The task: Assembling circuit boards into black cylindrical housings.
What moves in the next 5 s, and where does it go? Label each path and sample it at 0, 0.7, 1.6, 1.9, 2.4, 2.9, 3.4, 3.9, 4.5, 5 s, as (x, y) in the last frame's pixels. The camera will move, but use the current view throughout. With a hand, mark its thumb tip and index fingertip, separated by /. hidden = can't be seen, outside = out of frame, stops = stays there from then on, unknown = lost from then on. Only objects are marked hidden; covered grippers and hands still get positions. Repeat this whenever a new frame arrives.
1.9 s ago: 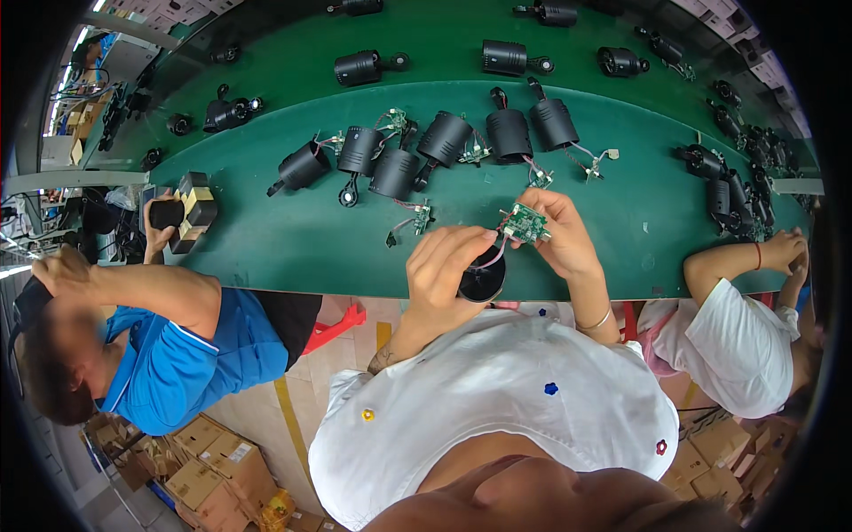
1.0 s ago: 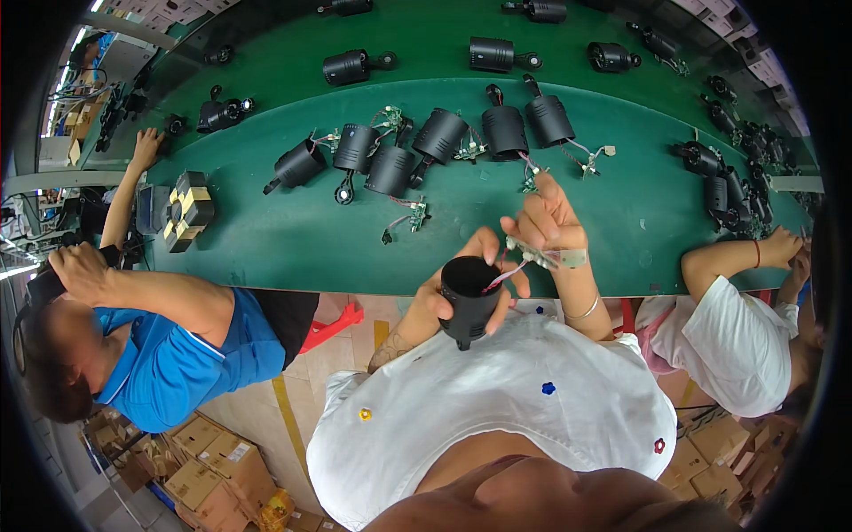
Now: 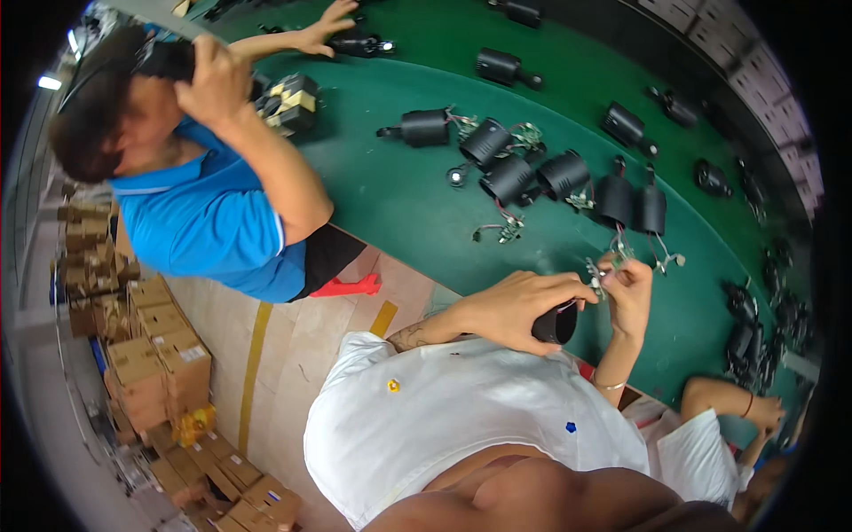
black cylindrical housing with wired circuit board: (555, 321) (554, 286) (544, 334) (552, 321) (560, 320) (555, 280) (557, 290) (552, 287) (549, 280) (549, 279)
left hand: (552, 345)/(587, 298) (569, 315)/(580, 264) (508, 361)/(595, 316) (533, 350)/(590, 303) (551, 343)/(590, 306) (570, 309)/(574, 259) (574, 300)/(580, 258) (567, 291)/(569, 256) (560, 289)/(566, 254) (562, 291)/(560, 228)
right hand: (596, 285)/(599, 273) (593, 286)/(607, 273) (628, 324)/(632, 326) (623, 314)/(628, 312) (595, 289)/(601, 274) (597, 276)/(604, 268) (564, 306)/(563, 297) (560, 292)/(558, 286) (556, 284)/(554, 278) (552, 283)/(568, 248)

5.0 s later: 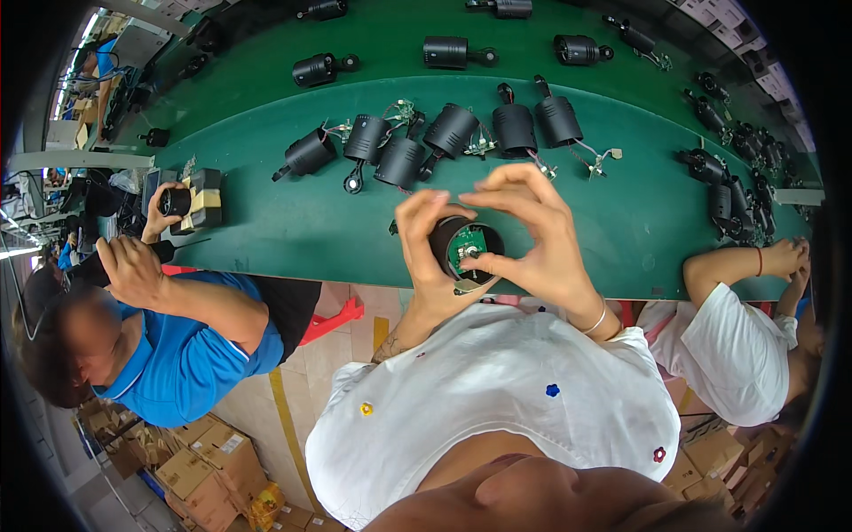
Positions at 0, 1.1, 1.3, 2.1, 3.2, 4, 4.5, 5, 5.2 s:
black cylindrical housing with wired circuit board: (467, 249) (469, 246) (470, 241) (465, 278) (482, 244) (473, 243) (476, 241) stops
left hand: (493, 250)/(450, 196) (499, 251)/(438, 182) (501, 251)/(449, 180) (497, 270)/(462, 242) (494, 233)/(472, 225) (493, 238)/(459, 219) (491, 237)/(467, 215) (481, 231)/(469, 213) (478, 234)/(471, 220)
right hand: (472, 250)/(468, 211) (478, 262)/(467, 217) (480, 265)/(477, 235) (463, 285)/(465, 279) (468, 259)/(485, 206) (460, 269)/(483, 205) (473, 266)/(506, 200) (475, 254)/(498, 191) (473, 262)/(475, 207)

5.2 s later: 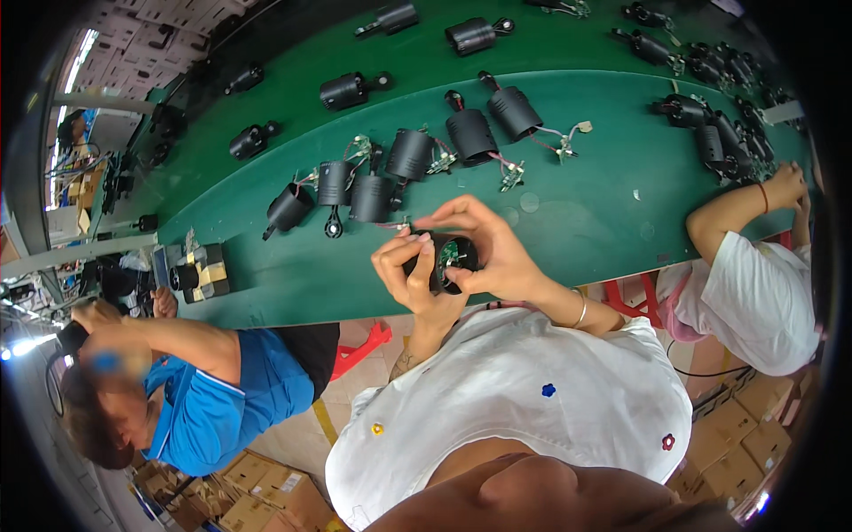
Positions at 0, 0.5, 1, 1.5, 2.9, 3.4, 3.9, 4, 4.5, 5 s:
black cylindrical housing with wired circuit board: (450, 262) (539, 126) (566, 47) (537, 36) stops
black cylindrical housing with wired circuit board: (547, 1) (547, 1) (547, 1) outside (439, 317) (428, 295) (452, 315) (446, 315) (444, 315) (457, 311)
left hand: (452, 252)/(434, 243) (487, 246)/(444, 224) (496, 267)/(486, 250) (491, 267)/(485, 257) (456, 329)/(458, 226) (473, 304)/(420, 227) (493, 332)/(478, 248) (479, 339)/(471, 246) (459, 318)/(473, 235) (490, 332)/(476, 250)
right hand: (450, 280)/(439, 227) (533, 158)/(544, 112) (548, 37)/(562, 16) (534, 7)/outside (483, 232)/(468, 220) (499, 214)/(514, 220) (468, 221)/(489, 229) (459, 214)/(475, 227) (475, 214)/(485, 218) (461, 237)/(476, 241)

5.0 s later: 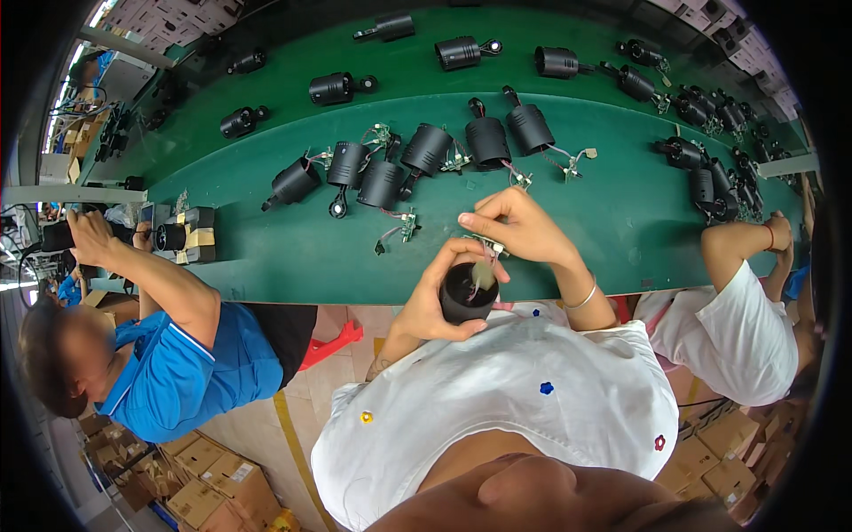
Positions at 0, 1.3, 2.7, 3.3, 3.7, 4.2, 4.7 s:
black cylindrical housing with wired circuit board: (469, 293) (471, 287) (467, 257) (465, 254) (467, 256) (459, 260) (452, 265)
left hand: (486, 326)/(484, 244) (479, 319)/(498, 247) (491, 250)/(461, 225) (482, 248)/(463, 222) (480, 250)/(463, 227) (478, 250)/(458, 228) (476, 251)/(428, 230)
right hand: (467, 233)/(480, 239) (503, 236)/(506, 228) (477, 265)/(468, 265) (482, 260)/(473, 251) (483, 259)/(473, 254) (472, 260)/(465, 254) (458, 252)/(448, 220)

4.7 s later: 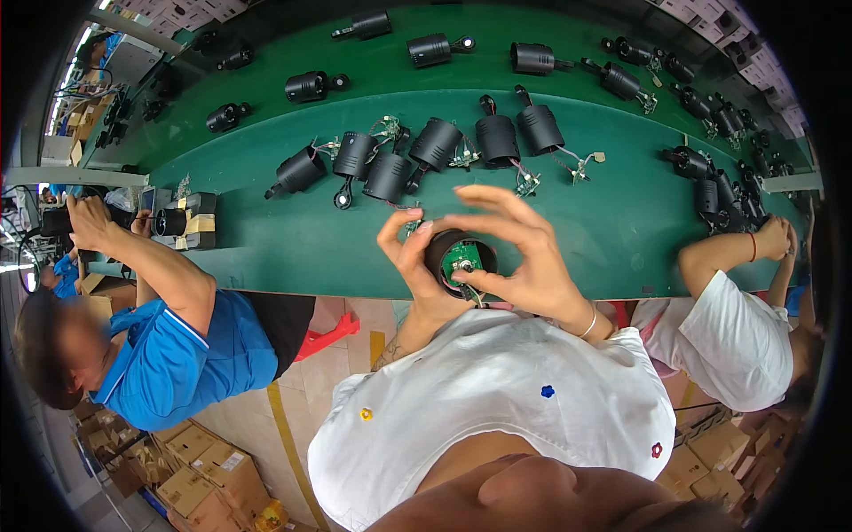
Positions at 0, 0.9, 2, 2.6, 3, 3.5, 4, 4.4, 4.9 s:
black cylindrical housing with wired circuit board: (461, 262) (472, 263) (474, 236) (468, 258) (468, 261) (462, 252) (456, 251) (488, 220) (650, 88)
left hand: (483, 249)/(439, 226) (485, 261)/(452, 198) (490, 247)/(465, 194) (490, 253)/(464, 232) (488, 249)/(468, 233) (476, 242)/(455, 232) (478, 251)/(447, 228) (479, 315)/(448, 251) (327, 486)/(281, 460)
right hand: (467, 249)/(459, 217) (485, 273)/(456, 240) (489, 237)/(491, 225) (467, 269)/(467, 260) (466, 280)/(473, 273) (452, 271)/(460, 200) (454, 287)/(445, 205) (498, 246)/(506, 164) (649, 102)/(674, 84)

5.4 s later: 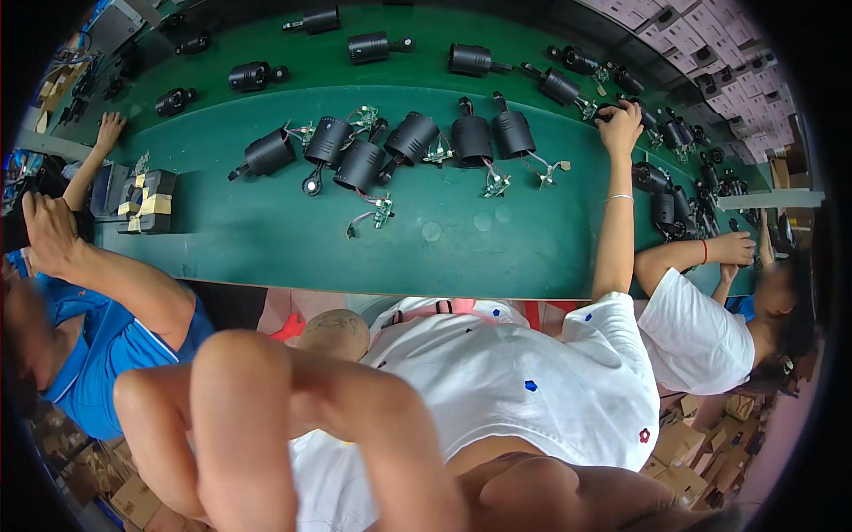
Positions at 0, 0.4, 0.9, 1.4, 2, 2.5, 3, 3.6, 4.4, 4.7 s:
black cylindrical housing with wired circuit board: (620, 114) (608, 107) hidden hidden hidden (601, 102) stops
black cylindrical housing with wired circuit board: (559, 86) (559, 86) (559, 86) (585, 107) (509, 232) (450, 258) (435, 283) (433, 298) (447, 272) (438, 259)
left hand: (103, 422)/(81, 416) (185, 513)/(162, 501) (228, 367)/(273, 232) (489, 181)/(460, 145) (514, 279)/(531, 236) (479, 283)/(464, 220) (453, 310)/(468, 224) (413, 313)/(464, 217) (465, 303)/(466, 233) (474, 293)/(452, 229)
right hand: (599, 117)/(604, 108) (590, 115)/(593, 110) (597, 95)/(597, 89) (646, 87)/(639, 77) (543, 160)/(547, 155) (502, 194)/(520, 208) (451, 199)/(452, 211) (467, 238)/(460, 228) (490, 235)/(500, 228) (498, 233)/(506, 227)

